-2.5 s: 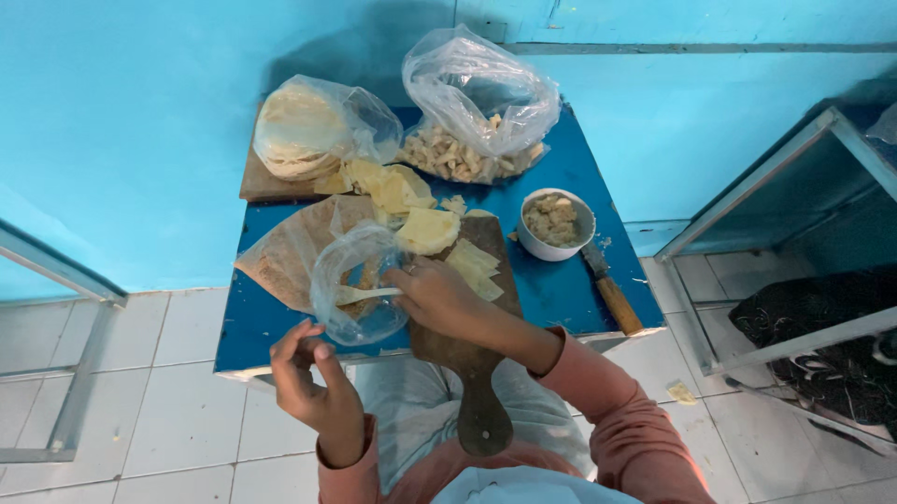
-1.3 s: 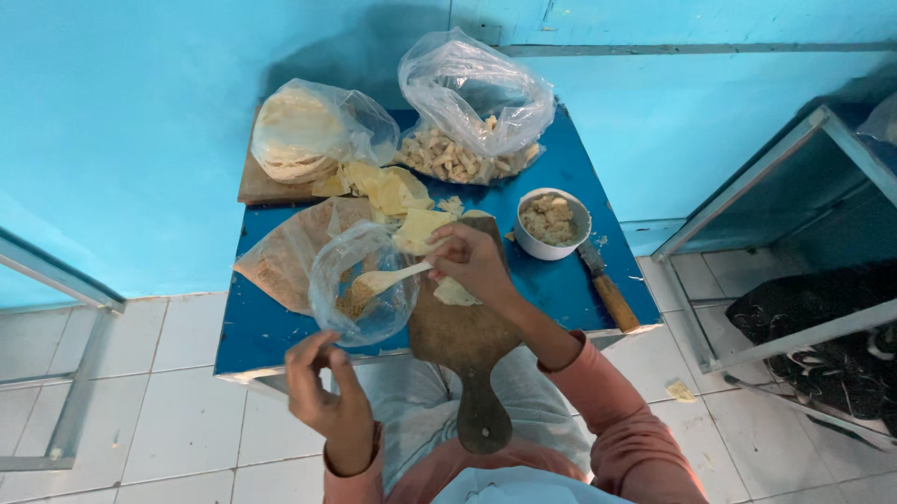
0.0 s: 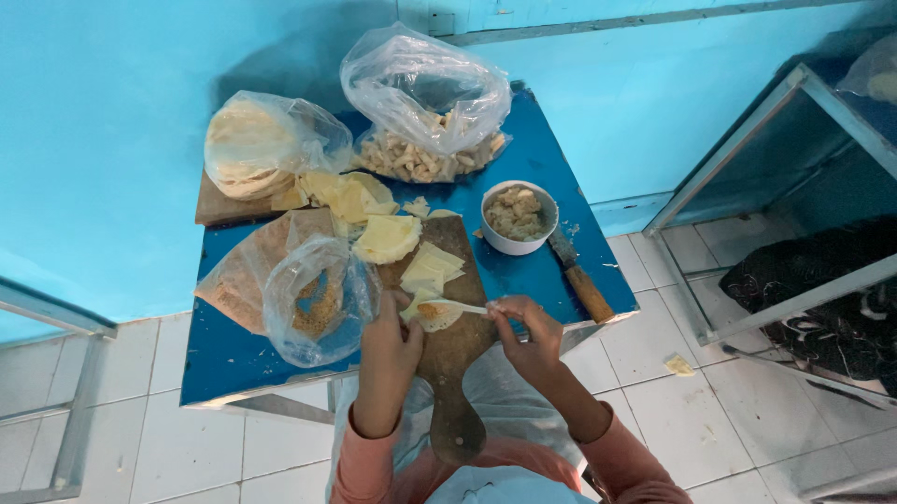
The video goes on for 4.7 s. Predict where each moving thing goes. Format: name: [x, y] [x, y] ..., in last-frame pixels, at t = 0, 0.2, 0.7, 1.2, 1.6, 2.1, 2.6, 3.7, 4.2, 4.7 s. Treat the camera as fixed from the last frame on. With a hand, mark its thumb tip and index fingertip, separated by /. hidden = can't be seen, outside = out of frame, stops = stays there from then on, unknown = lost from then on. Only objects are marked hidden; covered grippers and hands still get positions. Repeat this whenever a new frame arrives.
white plastic spoon: [451, 307] [450, 311] [428, 280] [331, 313] stops
pale yellow pastry wrapper piece: [432, 314] [432, 313] [433, 311] [432, 311] [429, 309] [423, 309] [420, 303] [419, 303] [416, 299] [414, 285]
left hand: [414, 320]/[405, 303] [413, 319]/[406, 306] [412, 320]/[409, 307] [421, 326]/[424, 313] [425, 326]/[426, 313] [424, 327]/[423, 312] [429, 332]/[425, 318] [418, 313]/[420, 307] [414, 304]/[415, 299] [406, 295]/[407, 275]
right hand: [493, 311]/[497, 305] [493, 329]/[491, 324] [468, 287]/[479, 267] [457, 312]/[458, 280] [451, 313]/[456, 280] [437, 331]/[430, 298] [437, 321]/[424, 283] [435, 308]/[427, 263] [432, 306]/[421, 266] [437, 297]/[416, 263]

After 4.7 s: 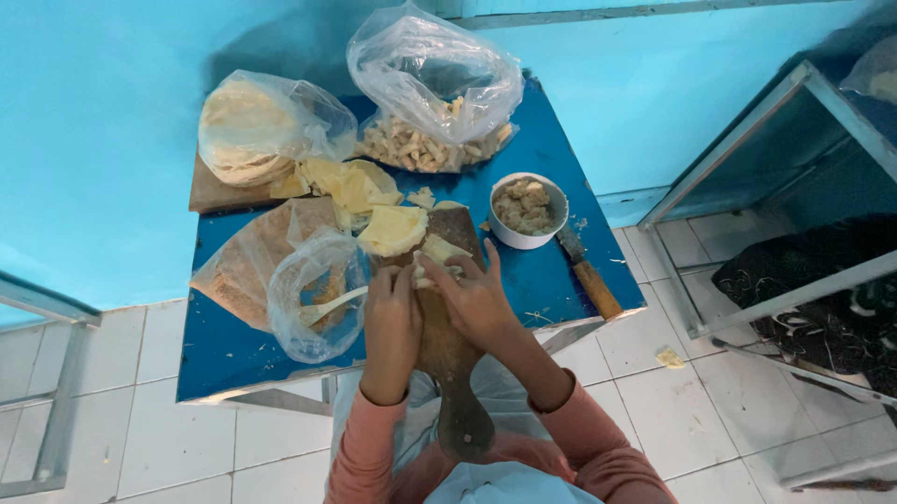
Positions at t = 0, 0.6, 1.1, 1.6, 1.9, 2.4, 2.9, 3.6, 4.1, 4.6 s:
white plastic spoon: [332, 304] [332, 304] [332, 304] [336, 301] [337, 270] [345, 293] [441, 256] [479, 267] [444, 303] [437, 317]
pale yellow pastry wrapper piece: [425, 279] [435, 286] [441, 99] hidden hidden hidden hidden hidden hidden hidden
pale yellow pastry wrapper piece: [440, 252] [440, 252] [440, 252] [440, 252] [440, 252] [440, 252] [440, 252] [433, 264] [416, 322] [416, 325]
left hand: [412, 288]/[413, 267] [434, 294]/[408, 264] [375, 321]/[351, 300] [301, 348]/[281, 339] [300, 351]/[280, 340] [302, 352]/[282, 342] [405, 310]/[400, 297] [420, 279]/[408, 267] [396, 330]/[385, 313] [393, 325]/[380, 308]
right hand: [442, 290]/[422, 254] [446, 286]/[439, 248] [474, 148]/[483, 92] [361, 298]/[347, 274] [357, 280]/[349, 264] [373, 283]/[370, 266] [484, 251]/[491, 233] [524, 271]/[534, 259] [489, 298]/[495, 285] [480, 323]/[489, 314]

